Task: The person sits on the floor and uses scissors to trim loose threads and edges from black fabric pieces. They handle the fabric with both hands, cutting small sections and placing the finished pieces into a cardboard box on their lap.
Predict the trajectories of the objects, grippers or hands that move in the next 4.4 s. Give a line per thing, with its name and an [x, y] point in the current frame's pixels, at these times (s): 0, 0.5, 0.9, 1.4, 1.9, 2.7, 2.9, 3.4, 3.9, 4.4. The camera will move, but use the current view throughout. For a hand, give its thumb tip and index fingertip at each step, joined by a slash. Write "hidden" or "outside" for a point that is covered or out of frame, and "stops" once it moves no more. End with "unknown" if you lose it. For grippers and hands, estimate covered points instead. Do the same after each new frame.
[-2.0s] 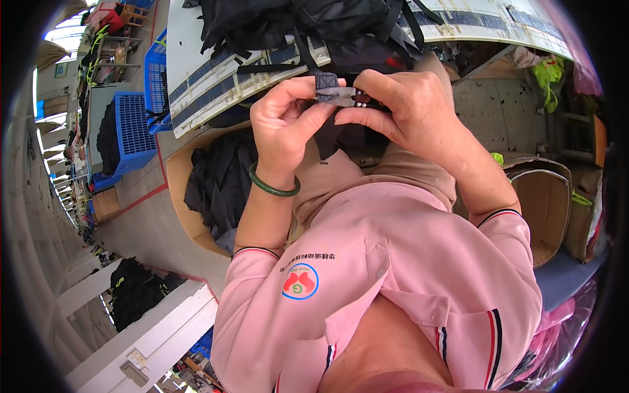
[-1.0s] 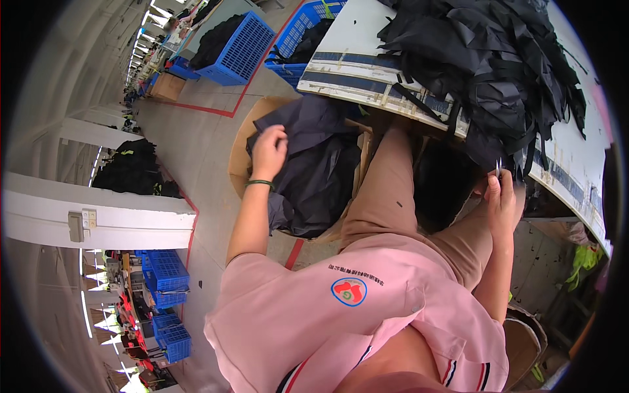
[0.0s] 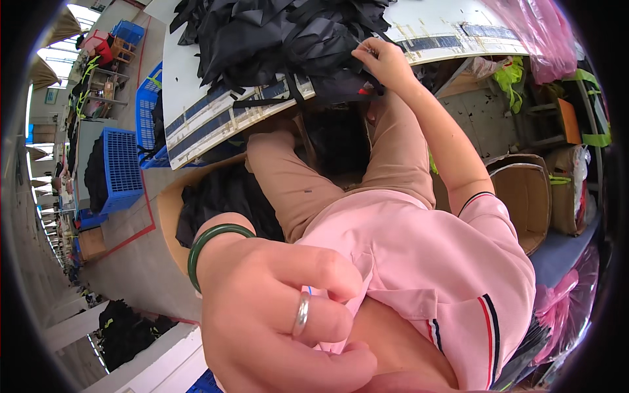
black thread snips: [371, 53] [350, 10] [339, 13] [306, 24] [318, 14] [332, 22] [337, 20] [336, 4] [328, 11] [309, 22]
black fabric piece: hidden hidden outside [192, 35] [230, 64] [269, 97] [269, 104] [266, 97] [314, 94] [295, 90]
left hand: [334, 364]/[311, 383] [278, 267]/[272, 293] outside [181, 34]/[171, 18] [182, 68]/[188, 44] [285, 67]/[257, 43] [277, 69]/[260, 54] [234, 71]/[233, 61] [290, 48]/[292, 36] [287, 77]/[275, 66]
right hand: [355, 56]/[361, 54] [346, 18]/[351, 13] outside [264, 38]/[279, 30] [278, 51]/[281, 43] [287, 48]/[290, 43] [287, 46]/[290, 23] [303, 42]/[305, 38] [291, 35]/[296, 30] [281, 46]/[287, 46]

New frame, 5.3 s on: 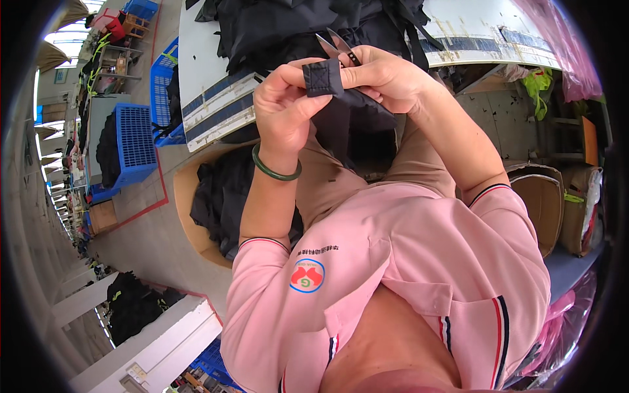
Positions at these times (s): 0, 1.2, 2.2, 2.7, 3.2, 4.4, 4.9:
black thread snips: [346, 55] [345, 88] [362, 97] [367, 99] [380, 101] [380, 127] [382, 133]
black fabric piece: [339, 110] [335, 126] [336, 119] [347, 134] [351, 132] [337, 160] [334, 164]
left hand: [323, 94]/[316, 86] [326, 85]/[313, 80] [330, 105]/[321, 96] [338, 116]/[337, 103] [341, 119]/[343, 106] [345, 143]/[356, 137] [351, 148]/[359, 142]
right hand: [330, 75]/[337, 84] [330, 108]/[346, 107] [352, 116]/[370, 118] [361, 125]/[383, 107] [373, 123]/[392, 111] [384, 150]/[396, 124] [385, 154]/[403, 130]

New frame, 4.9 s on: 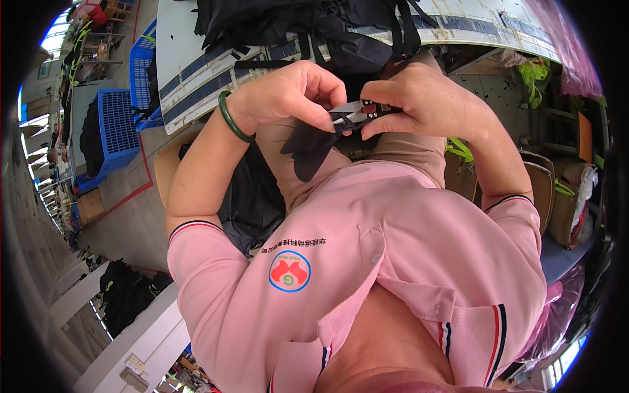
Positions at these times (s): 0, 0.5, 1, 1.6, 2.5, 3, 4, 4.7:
black thread snips: [366, 111] [372, 110] [366, 117] [379, 69] [356, 70] [372, 71] outside outside
black fabric piece: [311, 145] [310, 144] [315, 150] [338, 105] [345, 106] [330, 99] hidden hidden
black fabric piece: hidden hidden hidden hidden hidden hidden outside [389, 54]
left hand: [330, 127]/[340, 120] [331, 127]/[340, 121] [331, 134]/[339, 126] [326, 74]/[330, 61] [330, 77]/[330, 60] [313, 79]/[314, 64] [299, 72]/[304, 62] [322, 108]/[332, 103]
right hand: [369, 135]/[390, 108] [376, 131]/[395, 105] [373, 138]/[390, 110] [367, 90]/[387, 77] [351, 95]/[378, 79] [364, 90]/[388, 76] outside outside

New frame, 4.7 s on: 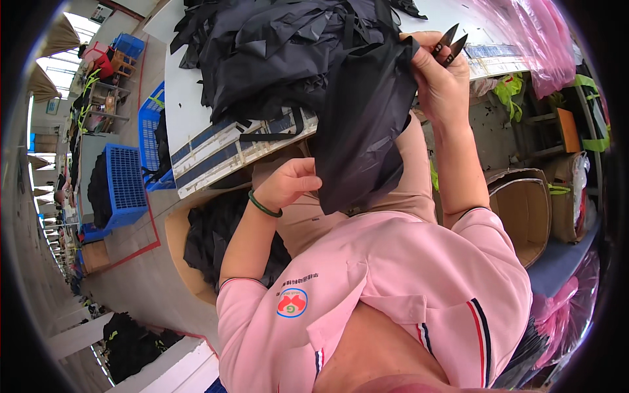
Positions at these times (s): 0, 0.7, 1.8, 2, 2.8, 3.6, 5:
black thread snips: [445, 51] [353, 101] [362, 109] [368, 110] [345, 127] [346, 101] [353, 132]
black fabric piece: [364, 128] [297, 130] [325, 143] [329, 163] [326, 182] [325, 160] [330, 171]
left hand: [318, 177]/[326, 171] [288, 125]/[279, 95] [329, 153]/[310, 125] [327, 153]/[316, 136] [325, 144]/[328, 129] [322, 141]/[314, 134] [321, 154]/[316, 145]
right hand: [409, 47]/[406, 38] [328, 112]/[329, 96] [329, 133]/[345, 130] [333, 135]/[338, 126] [329, 157]/[327, 149] [324, 121]/[321, 115] [346, 155]/[368, 142]

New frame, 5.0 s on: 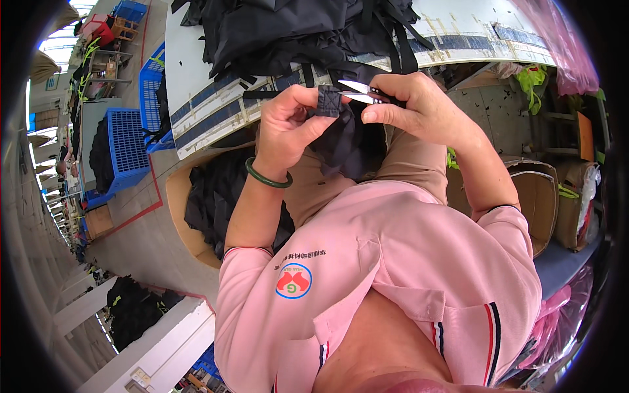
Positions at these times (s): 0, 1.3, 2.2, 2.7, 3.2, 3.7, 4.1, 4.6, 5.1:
black thread snips: [371, 95] [374, 103] [379, 114] [371, 127] [370, 134] [379, 119] [362, 107] [362, 107] [372, 106]
black fabric piece: [342, 138] [349, 145] [325, 156] [322, 163] [322, 167] [327, 163] [339, 140] [348, 143] [350, 141]
left hand: [333, 117]/[327, 107] [345, 128]/[341, 114] [330, 135]/[334, 124] [330, 146]/[338, 140] [335, 155]/[343, 146] [338, 142]/[343, 134] [339, 107]/[335, 97] [341, 113]/[333, 104] [338, 115]/[335, 103]
right hand: [363, 121]/[387, 108] [367, 128]/[395, 108] [377, 141]/[393, 117] [374, 154]/[389, 128] [373, 157]/[392, 132] [376, 143]/[398, 123] [354, 129]/[382, 110] [355, 130]/[383, 113] [363, 120]/[391, 108]

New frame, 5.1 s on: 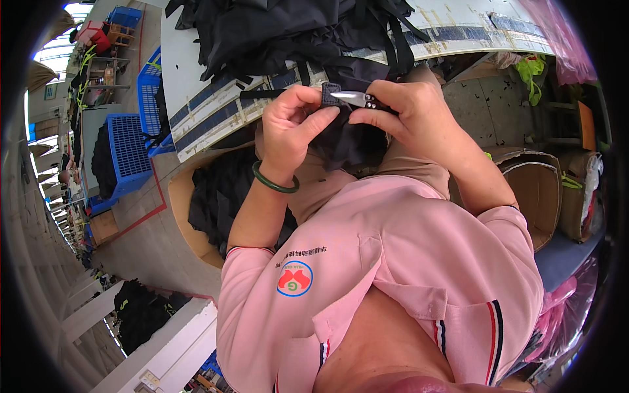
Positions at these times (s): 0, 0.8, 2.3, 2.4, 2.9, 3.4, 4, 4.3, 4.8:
black thread snips: [367, 101] [351, 9] [347, 55] [329, 68] [345, 60] [367, 62] [369, 82] [370, 89] [361, 92]
black fabric piece: hidden [293, 25] [306, 83] [297, 98] [282, 85] [304, 88] [320, 106] [327, 106] [322, 138]
left hand: [333, 112]/[329, 100] [271, 242]/[264, 244] [284, 122]/[290, 79] [332, 138]/[304, 92] [244, 100]/[257, 77] [266, 114]/[262, 87] [333, 120]/[309, 87] [329, 123]/[315, 103] [305, 121]/[320, 108]
right hand: [358, 116]/[386, 103] [340, 15]/[354, 12] [313, 67]/[335, 55] [300, 77]/[320, 64] [322, 77]/[322, 66] [336, 86]/[356, 84] [333, 102]/[349, 91] [336, 104]/[342, 75] [334, 131]/[337, 120]

